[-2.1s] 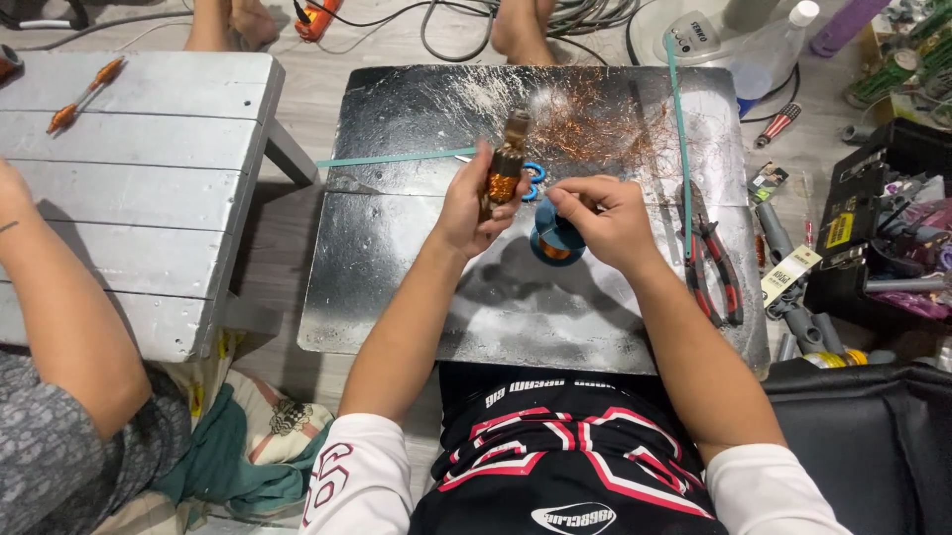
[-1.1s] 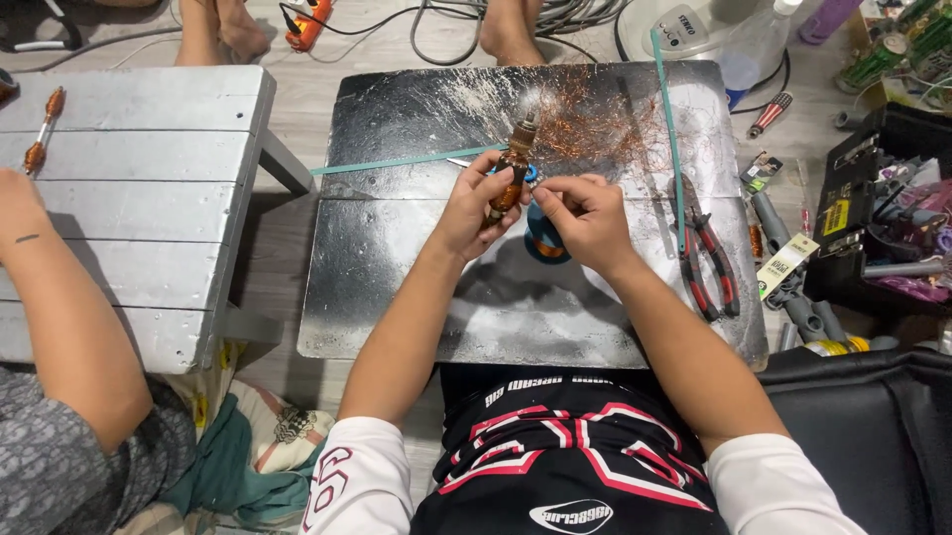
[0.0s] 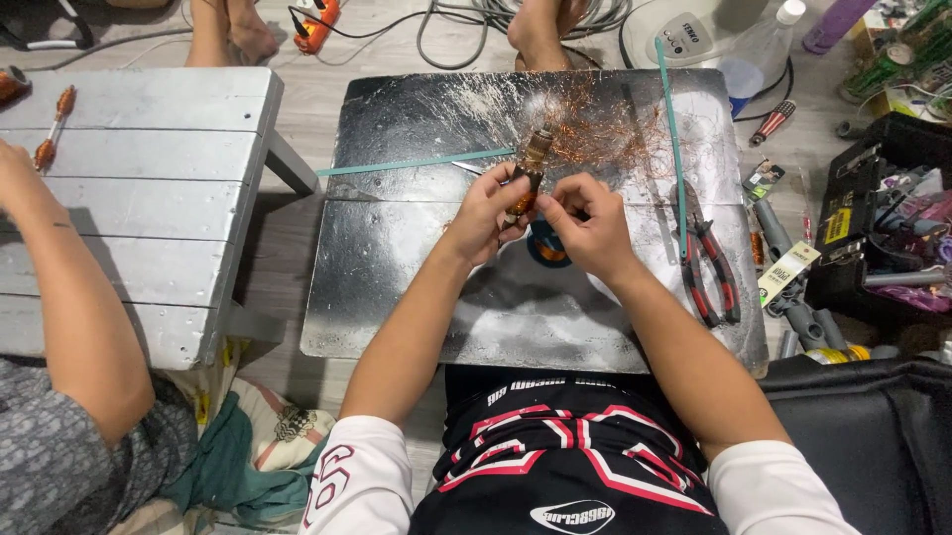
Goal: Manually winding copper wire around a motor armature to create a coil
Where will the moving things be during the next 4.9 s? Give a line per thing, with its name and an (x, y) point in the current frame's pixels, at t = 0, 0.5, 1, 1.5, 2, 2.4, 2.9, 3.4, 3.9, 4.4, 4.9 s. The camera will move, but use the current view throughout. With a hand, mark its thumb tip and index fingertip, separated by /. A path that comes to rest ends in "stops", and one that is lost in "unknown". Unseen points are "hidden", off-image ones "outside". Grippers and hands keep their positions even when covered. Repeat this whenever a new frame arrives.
left hand: (522, 177)/(523, 182) (510, 174)/(532, 173) (532, 179)/(535, 183) (530, 176)/(536, 186) (514, 170)/(525, 174) (505, 166)/(530, 178) (521, 180)/(532, 168) (506, 160)/(524, 163) (531, 191)/(525, 199) (523, 168)/(522, 192) (531, 192)/(529, 190)
right hand: (538, 199)/(551, 203) (538, 198)/(549, 205) (540, 198)/(548, 205) (540, 202)/(548, 206) (528, 207)/(536, 215) (531, 212)/(538, 221) (535, 212)/(542, 216) (530, 216)/(536, 218) (533, 218)/(540, 215) (528, 222)/(535, 222) (538, 221)/(547, 229)

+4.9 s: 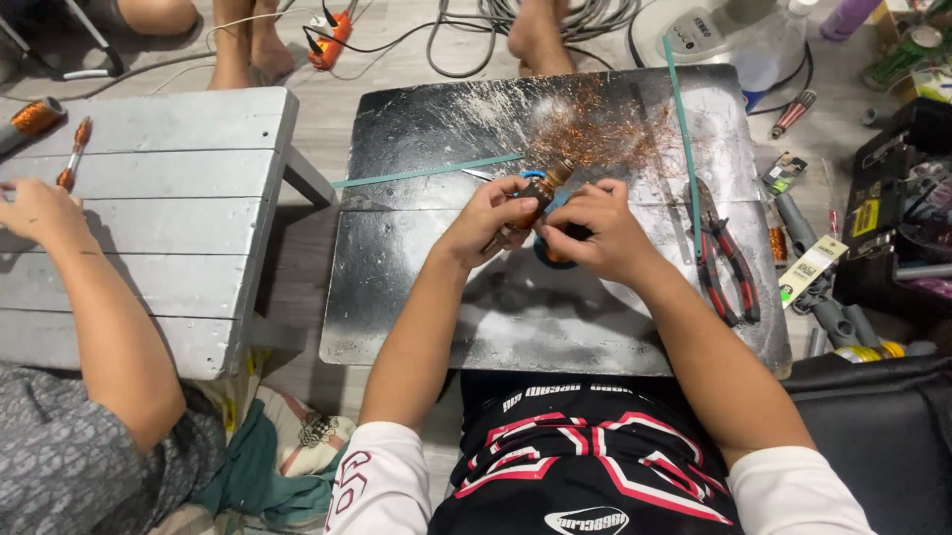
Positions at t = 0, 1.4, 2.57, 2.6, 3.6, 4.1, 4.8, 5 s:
copper-wound motor armature: (535, 201) (534, 205) (494, 193) (494, 193) (450, 164) (421, 157) (419, 150) (441, 156)
blue spool of copper wire: (556, 247) (556, 247) (556, 247) (556, 247) (632, 262) (661, 288) (654, 310) (654, 310)
left hand: (536, 198)/(534, 195) (525, 186)/(540, 202) (481, 172)/(512, 167) (479, 171)/(510, 166) (439, 147)/(469, 135) (409, 140)/(434, 121) (401, 136)/(428, 113) (425, 141)/(454, 119)
right hand: (544, 226)/(553, 234) (543, 226)/(556, 239) (559, 221)/(584, 232) (560, 220)/(587, 234) (661, 258)/(689, 268) (662, 277)/(708, 289) (480, 202)/(474, 219) (507, 163)/(538, 199)

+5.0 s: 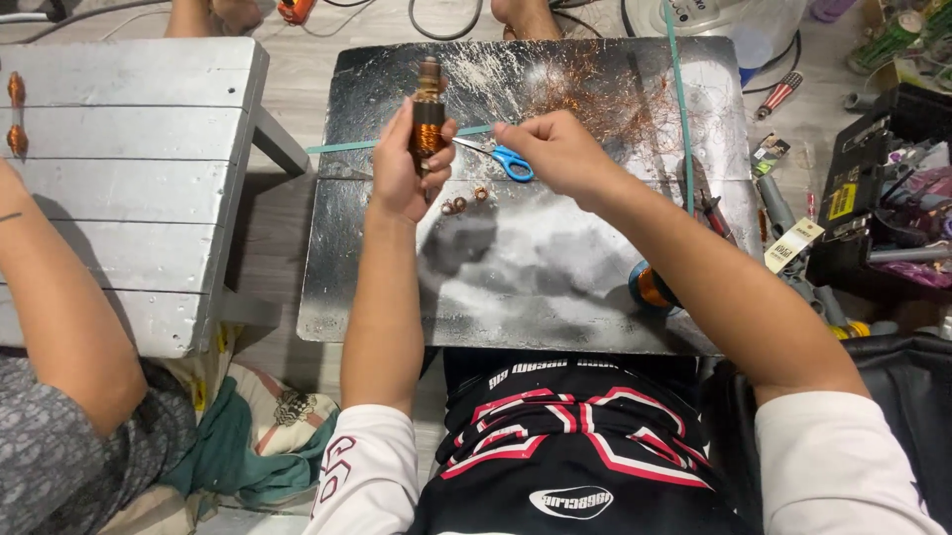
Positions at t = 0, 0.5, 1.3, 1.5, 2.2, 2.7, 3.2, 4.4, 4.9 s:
copper-wound motor armature: (427, 117) (458, 129) (483, 141) (481, 139) (483, 136) (483, 153) (480, 154) (486, 167) (489, 170)
left hand: (409, 99)/(442, 75) (451, 109)/(448, 112) (465, 114)/(481, 115) (489, 121)/(472, 124) (464, 112)/(496, 99) (464, 109)/(507, 125) (475, 116)/(492, 123) (495, 129)/(497, 143) (504, 143)/(498, 146)
right hand: (499, 128)/(530, 167) (507, 143)/(550, 172) (496, 159)/(554, 175) (493, 160)/(550, 176) (505, 160)/(542, 190) (499, 167)/(546, 185) (494, 171)/(545, 190) (502, 178)/(550, 192) (506, 185)/(555, 191)

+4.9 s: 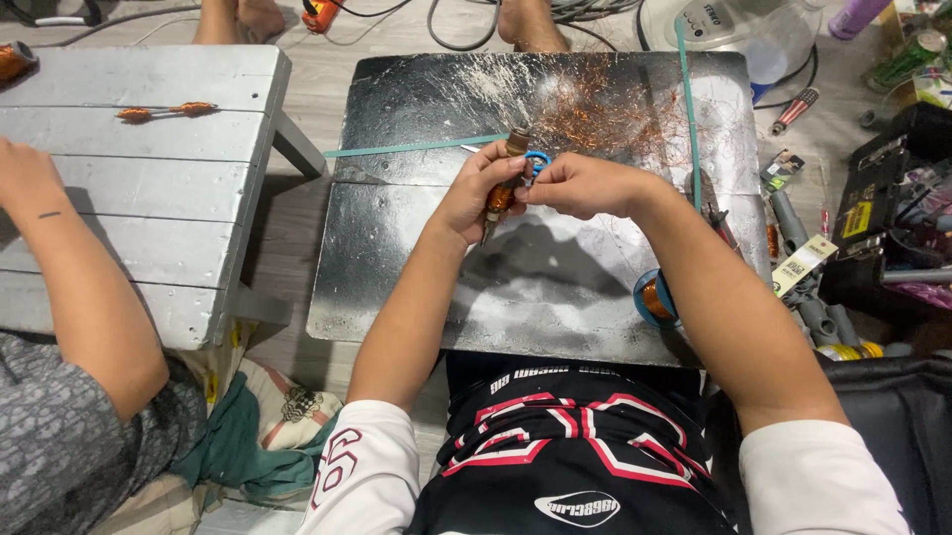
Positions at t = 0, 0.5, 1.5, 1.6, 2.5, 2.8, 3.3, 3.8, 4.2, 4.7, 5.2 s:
copper-wound motor armature: (504, 181) (503, 183) (514, 192) (511, 188) (539, 161) (540, 156) (541, 159) (539, 149) (533, 148) (536, 151) (534, 170)
left hand: (519, 156)/(513, 158) (513, 154)/(511, 168) (521, 144)/(538, 158) (518, 142)/(540, 153) (532, 151)/(531, 184) (532, 149)/(536, 175) (534, 159)/(538, 174) (523, 150)/(536, 159) (516, 148)/(532, 152) (512, 150)/(530, 157) (522, 145)/(532, 170)
right hand: (520, 196)/(568, 203) (515, 204)/(557, 209) (523, 202)/(532, 212) (522, 200)/(529, 212) (552, 159)/(560, 179) (547, 160)/(568, 178) (548, 160)/(556, 176) (548, 156)/(538, 156) (542, 167)/(536, 149) (545, 182)/(541, 148) (540, 209)/(543, 180)

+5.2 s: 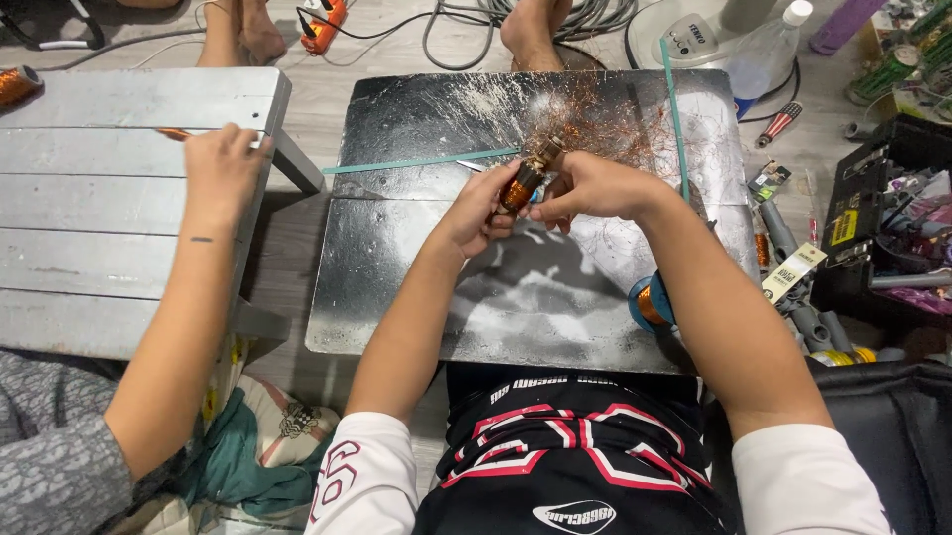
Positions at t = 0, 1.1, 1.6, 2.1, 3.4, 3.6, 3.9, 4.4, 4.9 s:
copper-wound motor armature: (525, 181) (526, 183) (494, 171) (509, 177) (517, 186) (520, 186) (529, 194) (528, 190) (535, 207)
left hand: (513, 157)/(523, 182) (517, 163)/(525, 159) (493, 146)/(511, 170) (497, 149)/(514, 147) (506, 154)/(526, 162) (505, 151)/(534, 166) (515, 158)/(547, 177) (517, 164)/(543, 165) (544, 182)/(550, 181)
right hand: (531, 219)/(535, 191) (542, 233)/(554, 251) (527, 192)/(564, 223) (522, 191)/(553, 216) (541, 204)/(550, 227) (549, 211)/(549, 227) (559, 212)/(571, 230) (572, 216)/(580, 237) (567, 224)/(578, 241)

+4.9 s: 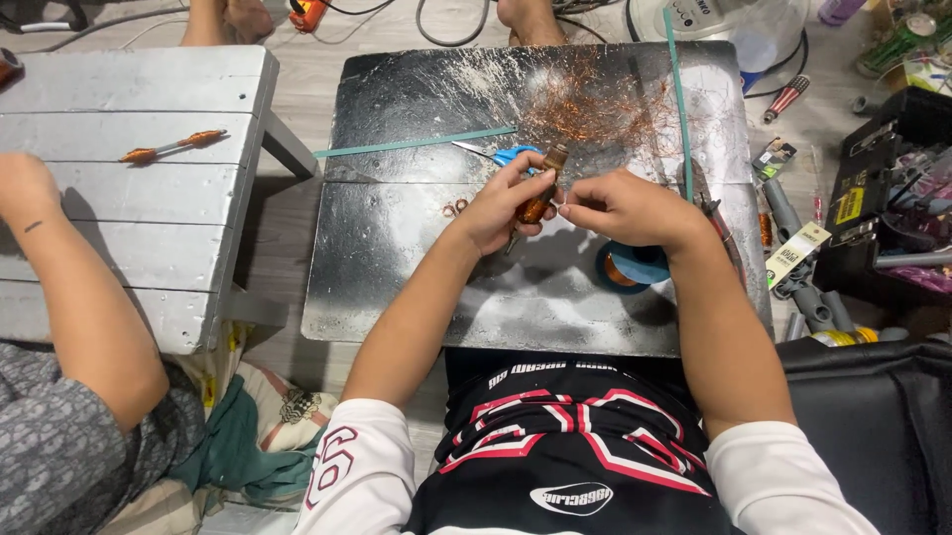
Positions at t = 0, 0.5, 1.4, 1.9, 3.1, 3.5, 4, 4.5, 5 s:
copper-wound motor armature: (538, 193) (549, 198) (551, 204) (537, 215) (547, 194) (534, 189) (540, 187) (535, 196) (531, 184)
left hand: (549, 168)/(554, 167) (545, 169)/(561, 168) (545, 165)/(560, 173) (538, 183)/(552, 178) (550, 201)/(552, 180) (542, 167)/(549, 161) (556, 188)/(540, 182) (548, 176)/(540, 170) (548, 179)/(527, 165)
right hand: (571, 211)/(583, 229) (569, 210)/(580, 228) (568, 237)/(596, 234) (553, 245)/(545, 179) (559, 221)/(568, 155) (559, 214)/(568, 222) (560, 218)/(579, 241) (561, 216)/(583, 241) (565, 223)/(583, 230)

